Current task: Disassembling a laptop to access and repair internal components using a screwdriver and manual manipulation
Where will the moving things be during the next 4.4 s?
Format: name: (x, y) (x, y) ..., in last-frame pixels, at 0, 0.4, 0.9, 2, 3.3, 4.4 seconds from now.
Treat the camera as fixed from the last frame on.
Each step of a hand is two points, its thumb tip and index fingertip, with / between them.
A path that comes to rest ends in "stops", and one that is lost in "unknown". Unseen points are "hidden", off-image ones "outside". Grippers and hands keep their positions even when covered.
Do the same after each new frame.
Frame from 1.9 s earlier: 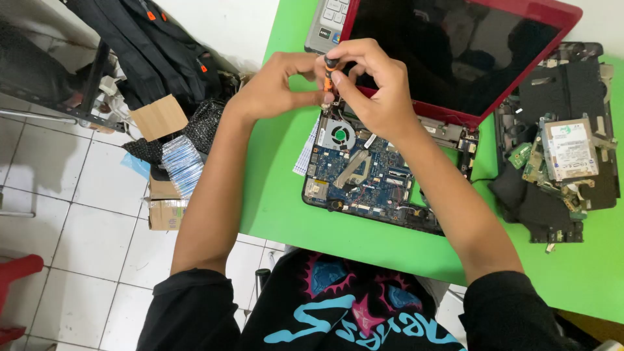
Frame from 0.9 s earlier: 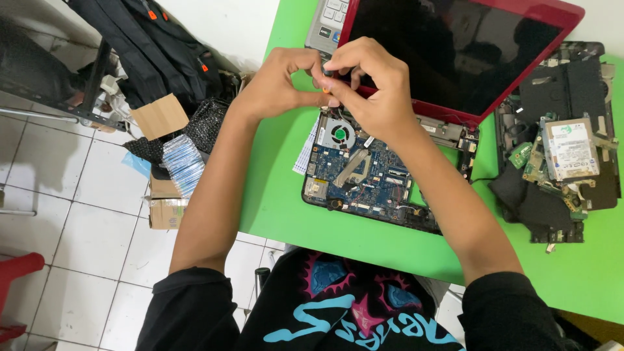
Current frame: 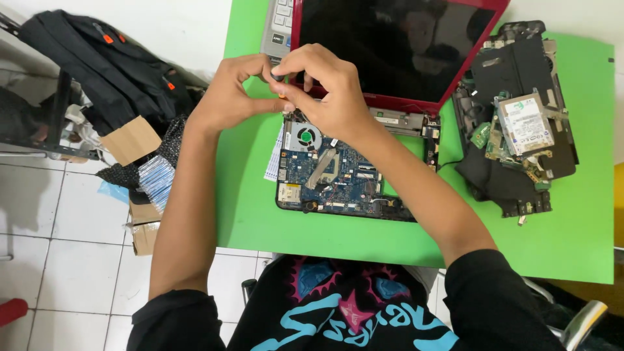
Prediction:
orange and black screwdriver: (282, 90) (279, 79) (281, 86) (277, 82) (285, 76) (507, 18)
left hand: (294, 106)/(273, 95) (284, 104)/(283, 100) (292, 108)/(279, 95) (289, 111)/(287, 100) (291, 95)/(287, 80) (414, 83)/(415, 54)
right hand: (276, 82)/(278, 76) (274, 87)/(273, 64) (278, 80)/(274, 66) (274, 82)/(270, 69) (284, 69)/(285, 54) outside

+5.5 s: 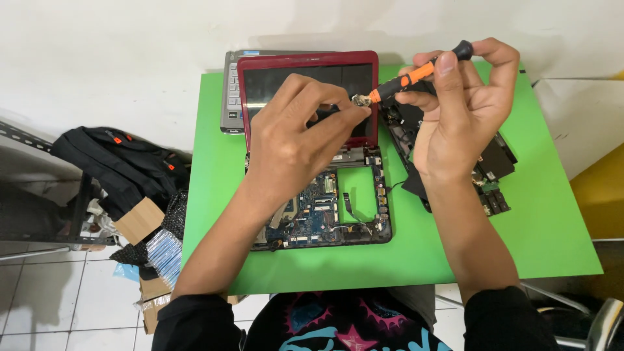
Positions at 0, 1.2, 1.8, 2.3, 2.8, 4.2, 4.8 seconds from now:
orange and black screwdriver: (408, 79) (427, 111) (397, 106) (406, 107) (401, 109) (412, 108) (408, 116)
red laptop screen: (310, 99) (308, 101) (310, 92) (320, 84) (324, 87) (330, 88) (326, 98)
left hand: (362, 103)/(358, 110) (254, 76)/(221, 66) (246, 83)/(237, 83) (260, 78)/(234, 41) (370, 194)/(371, 168) (367, 191)/(365, 175) (367, 189)/(367, 173)
right hand: (446, 58)/(469, 51) (422, 83)/(413, 82) (381, 102)/(380, 108) (393, 98)/(392, 102) (392, 98)/(389, 100) (395, 95)/(401, 105) (388, 110)/(392, 105)

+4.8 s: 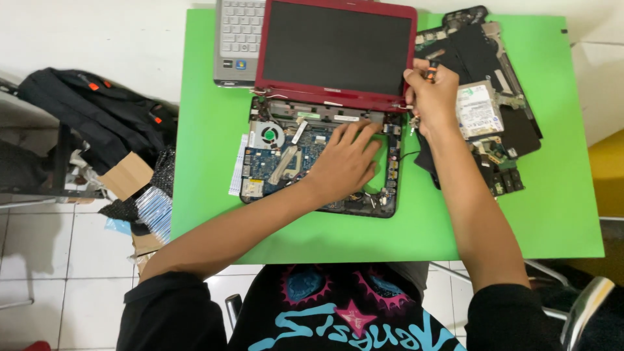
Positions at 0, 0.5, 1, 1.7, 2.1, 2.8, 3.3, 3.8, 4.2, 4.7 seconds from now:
orange and black screwdriver: (429, 80) (430, 79) (430, 79) (435, 79) (436, 79) (435, 79) (438, 78) (430, 125) (427, 126) (420, 138)
red laptop screen: (335, 51) (339, 49) (339, 48) (342, 49) (344, 49) (347, 49) (349, 52) (367, 61) stops
left hand: (376, 162)/(377, 144) (375, 162)/(377, 146) (375, 164)/(378, 148) (372, 160)/(378, 150) (372, 163)/(378, 154) (386, 172)/(392, 155) (386, 172)/(394, 159) (378, 170)/(387, 152) (385, 198)/(380, 167) (373, 205)/(371, 194)
right hand: (407, 71)/(411, 65) (411, 74)/(406, 61) (415, 71)/(408, 63) (418, 72)/(413, 66) (418, 72)/(413, 68) (419, 71)/(413, 68) (422, 70)/(416, 67) (435, 100)/(419, 117) (414, 123)/(418, 121) (413, 142)/(413, 138)

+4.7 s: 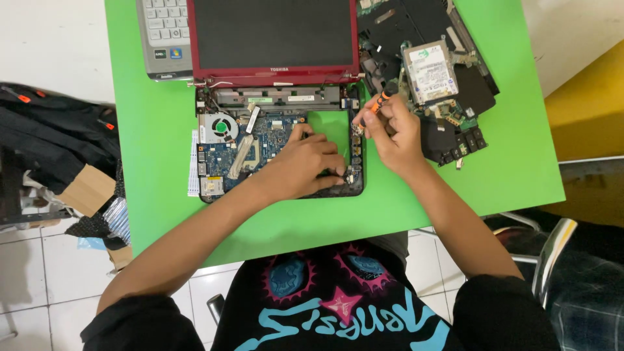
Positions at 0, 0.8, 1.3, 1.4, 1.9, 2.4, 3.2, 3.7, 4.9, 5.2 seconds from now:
orange and black screwdriver: (374, 107) (379, 106) (376, 106) (375, 106) (373, 108) (362, 115) (371, 107) (373, 110) (369, 99) (364, 100)
left hand: (338, 183)/(334, 172) (335, 184)/(334, 176) (334, 183)/(333, 175) (334, 183)/(333, 176) (334, 184)/(333, 175) (338, 181)/(338, 175) (346, 132)/(353, 117) (354, 136)/(360, 116) (364, 124)/(358, 110) (361, 122)/(368, 105)
right hand: (367, 112)/(368, 109) (374, 108)/(371, 103) (370, 110)/(371, 106) (370, 110)/(369, 106) (361, 116)/(368, 110) (351, 119)/(364, 118) (360, 110)/(367, 110) (381, 106)/(370, 106) (363, 100)/(377, 82) (367, 99)/(371, 84)

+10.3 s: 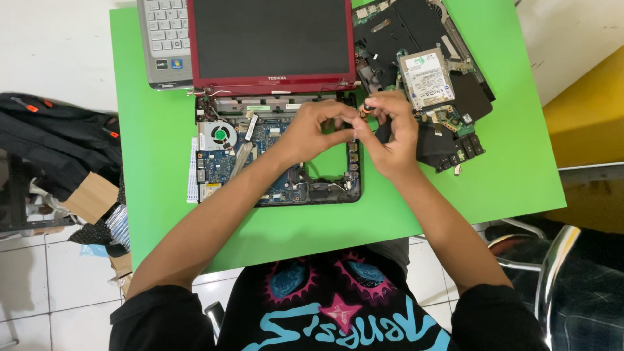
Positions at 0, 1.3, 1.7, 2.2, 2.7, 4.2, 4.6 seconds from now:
right hand: (357, 118)/(369, 101) (359, 116)/(368, 99) (364, 113)/(365, 97) (362, 115)/(361, 98) (356, 120)/(368, 102) (358, 115)/(372, 83) (357, 115)/(372, 85)

